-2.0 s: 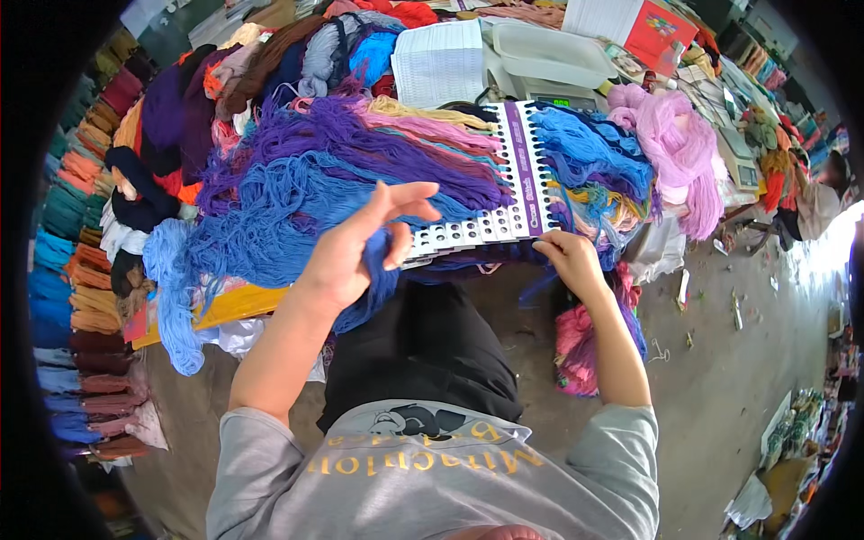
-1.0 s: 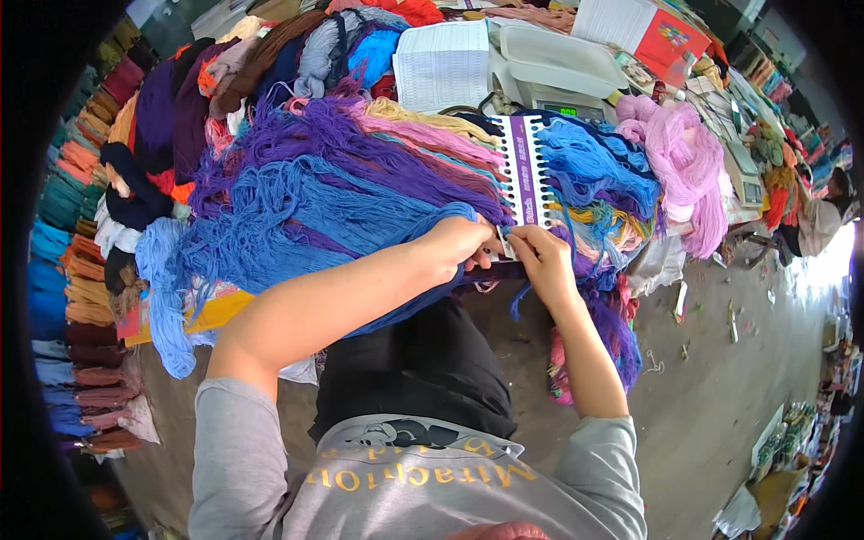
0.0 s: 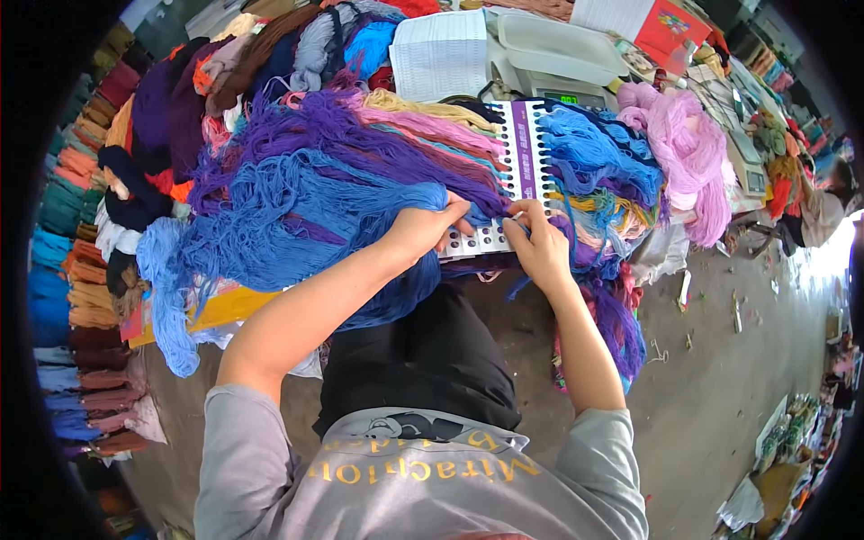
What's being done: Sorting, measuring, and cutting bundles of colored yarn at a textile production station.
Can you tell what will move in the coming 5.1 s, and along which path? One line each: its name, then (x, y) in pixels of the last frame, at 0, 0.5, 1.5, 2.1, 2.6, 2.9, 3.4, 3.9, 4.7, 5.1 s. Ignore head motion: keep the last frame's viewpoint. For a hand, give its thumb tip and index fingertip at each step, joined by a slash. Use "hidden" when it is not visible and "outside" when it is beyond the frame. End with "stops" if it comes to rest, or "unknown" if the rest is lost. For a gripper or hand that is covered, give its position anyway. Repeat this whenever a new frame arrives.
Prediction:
blue yarn hank: (416, 223) (462, 218) (429, 230) (436, 236) (443, 229) (312, 194) (274, 179) (328, 226) (397, 265) (403, 267)
left hand: (467, 201)/(469, 211) (504, 231)/(514, 212) (484, 212)/(479, 217) (479, 231)/(478, 228) (478, 224)/(472, 222) (340, 149)/(340, 140) (304, 119)/(301, 100) (308, 154)/(327, 161) (403, 226)/(463, 243) (413, 233)/(469, 247)
right hand: (507, 224)/(516, 211) (526, 220)/(530, 209) (521, 225)/(527, 220) (496, 235)/(511, 216) (500, 230)/(511, 213) (500, 231)/(512, 214) (503, 234)/(516, 219) (501, 234)/(511, 223) (470, 269)/(457, 273) (452, 281)/(450, 282)

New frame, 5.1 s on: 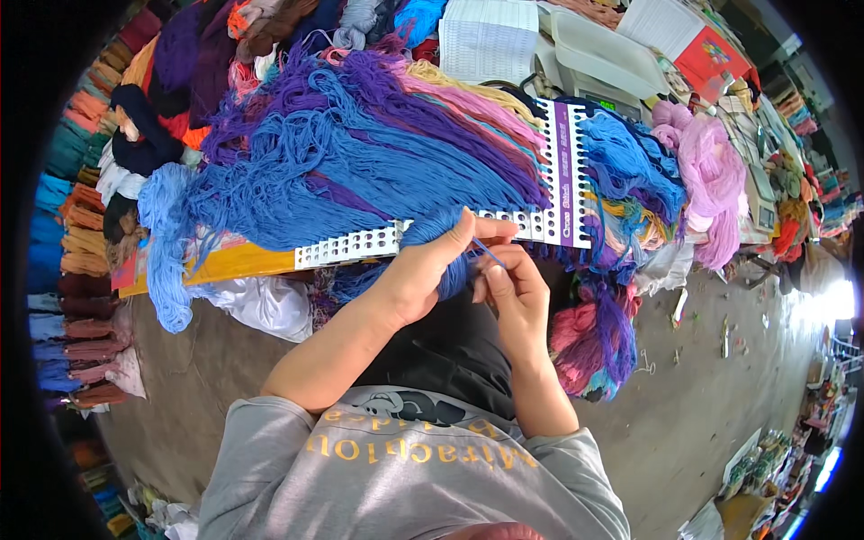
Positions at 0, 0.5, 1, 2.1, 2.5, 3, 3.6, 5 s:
blue yarn hank: (443, 243) (434, 244) (407, 229) (414, 231) (417, 235) (416, 238) (415, 239) (426, 258)
left hand: (464, 209)/(511, 233) (443, 200)/(496, 224) (421, 190)/(469, 218) (426, 191)/(469, 222) (427, 191)/(472, 222) (429, 190)/(475, 224) (423, 192)/(473, 225) (434, 195)/(483, 228)
right hand: (490, 264)/(486, 264) (492, 266)/(491, 272) (500, 269)/(486, 285) (487, 278)/(476, 291) (497, 275)/(484, 293) (500, 278)/(486, 295) (500, 282)/(478, 297) (517, 265)/(500, 279)

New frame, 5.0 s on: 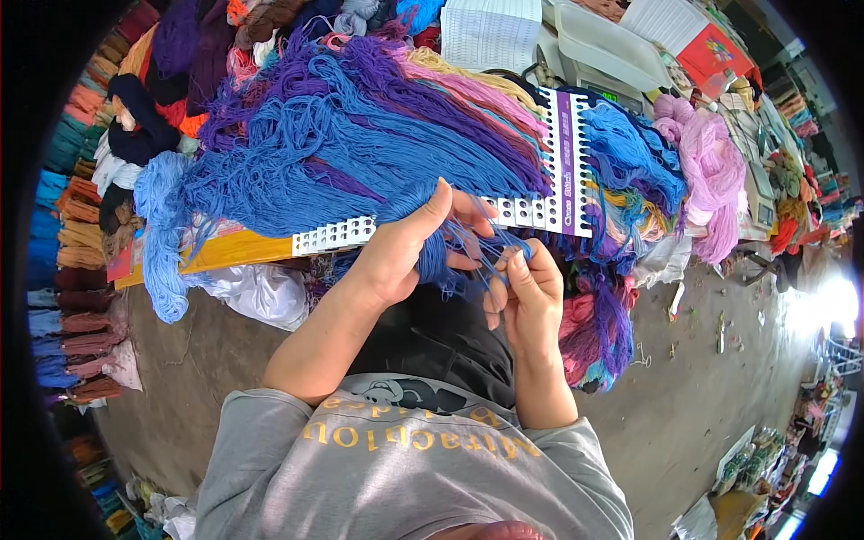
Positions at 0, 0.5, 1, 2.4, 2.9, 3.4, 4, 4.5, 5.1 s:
blue yarn hank: (429, 243) (432, 243) (429, 240) (439, 247) (357, 234) (250, 276) (440, 258) (483, 248) (471, 229)
left hand: (439, 178)/(488, 214) (442, 180)/(490, 215) (436, 178)/(484, 212) (452, 196)/(498, 226) (290, 159)/(301, 192) (135, 219)/(138, 225) (472, 160)/(503, 173) (554, 198)/(554, 212) (538, 201)/(532, 208)
right hand: (521, 252)/(504, 266) (526, 250)/(510, 266) (525, 251)/(510, 266) (513, 256)/(501, 258) (693, 277)/(685, 268) (770, 313)/(766, 315) (592, 220)/(595, 208) (565, 208)/(564, 203) (559, 204)/(564, 193)

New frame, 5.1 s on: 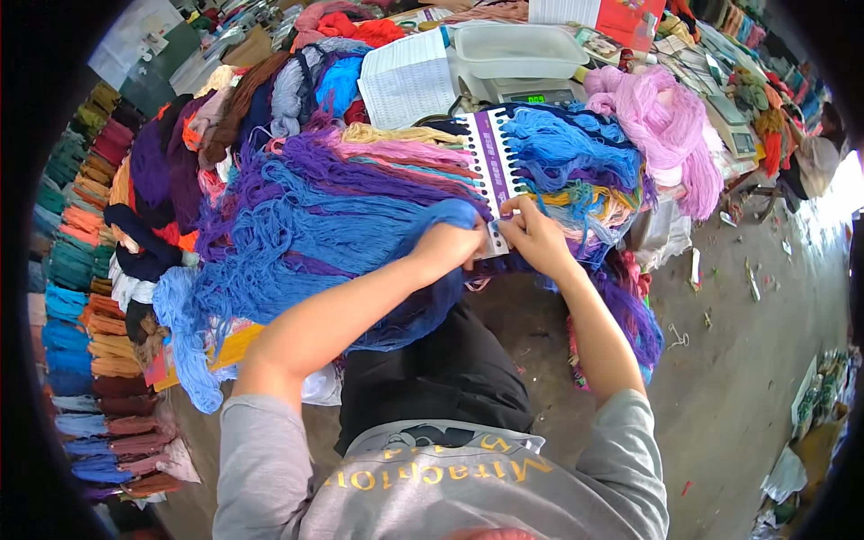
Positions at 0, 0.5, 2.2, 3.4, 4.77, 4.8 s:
blue yarn hank: (432, 277) (409, 280) (416, 244) (344, 220) (261, 377) (244, 348)
white and purple thread organizer card: (493, 171) (492, 171) (492, 175) (499, 170) (385, 209) (385, 209)
left hand: (484, 231)/(483, 239) (461, 216)/(464, 229) (459, 227)/(454, 229) (367, 179)/(368, 174) (279, 441)/(349, 441) (218, 407)/(287, 395)
right hand: (507, 226)/(510, 214) (501, 229)/(507, 216) (506, 233)/(511, 222) (500, 239)/(507, 221) (440, 399)/(446, 376) (442, 377)/(447, 358)

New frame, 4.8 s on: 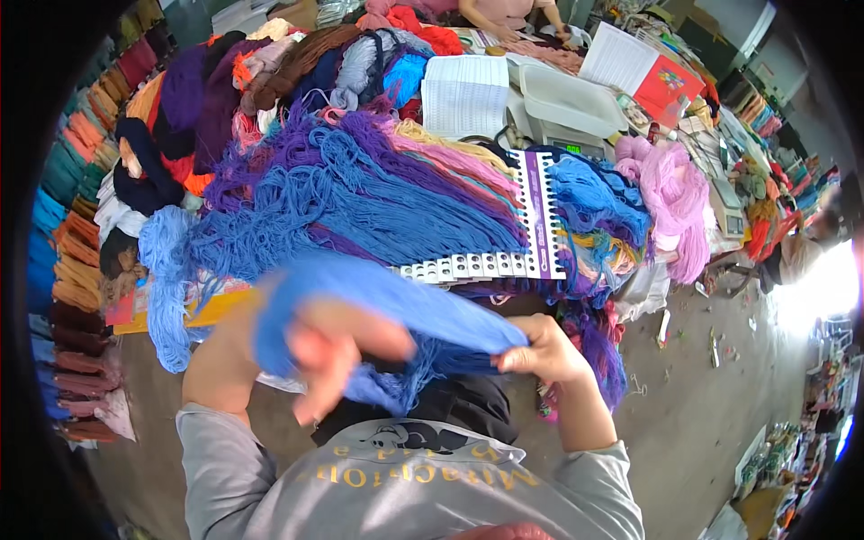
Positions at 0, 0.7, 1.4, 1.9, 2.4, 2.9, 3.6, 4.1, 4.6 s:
blue yarn hank: (371, 297) (441, 360) (617, 307) (676, 366) (596, 348) stops
white and purple thread organizer card: (537, 213) (537, 213) (537, 213) (537, 213) (537, 213) (537, 213) (502, 171) (495, 151) (487, 164)
left hand: (299, 362)/(402, 357) (430, 414)/(445, 402) (595, 318)/(604, 301) (507, 240)/(520, 228) (406, 309)/(413, 301) (418, 302)/(428, 296) (423, 216)/(444, 210) (345, 151)/(365, 155) (354, 150)/(368, 155)
right hand: (490, 368)/(487, 354) (468, 348)/(472, 327) (632, 322)/(610, 278) (709, 346)/(696, 333) (589, 371)/(590, 372) (606, 276)/(601, 269) (521, 204)/(514, 204) (521, 208)/(515, 207) unknown

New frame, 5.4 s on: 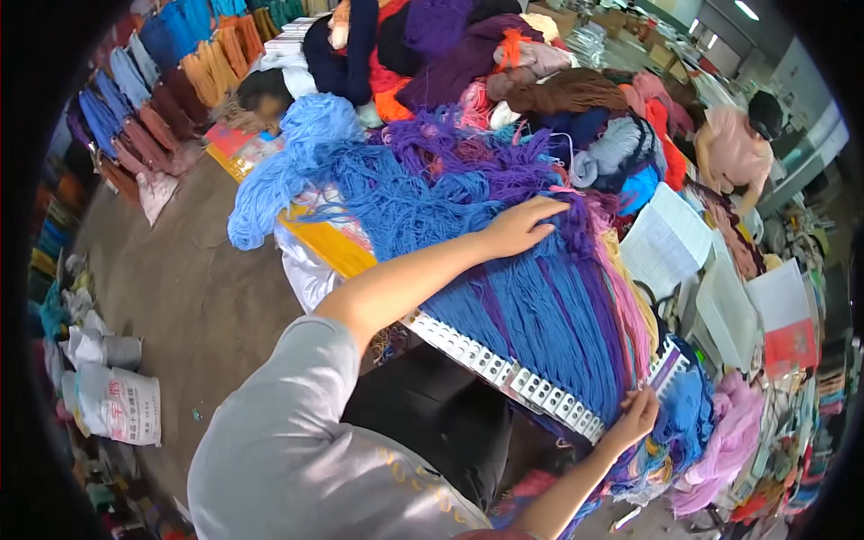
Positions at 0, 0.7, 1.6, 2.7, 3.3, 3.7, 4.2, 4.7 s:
white and purple thread organizer card: (651, 385) (658, 384) (651, 384) (650, 391) (652, 397) (654, 404) stops
light blue yarn bundle: (290, 159) (290, 159) (299, 146) (303, 182) (569, 263) (559, 290) (569, 301) (553, 284)
spread of blue and purple yarn strands: (493, 236) (499, 247) (512, 238) stops
left hand: (547, 228)/(562, 207) (444, 143)/(433, 138) (316, 156)/(290, 132) (336, 128)/(333, 118) (520, 198)/(527, 198) (518, 231)/(530, 206) (578, 270)/(582, 260) (558, 330)/(567, 325)
right hand: (647, 390)/(641, 386) (652, 395)/(645, 392) (644, 387)/(640, 383) (641, 389)/(635, 383) (643, 386)/(637, 381) (635, 382)/(635, 378) (587, 401)/(598, 392) (573, 386)/(599, 362)

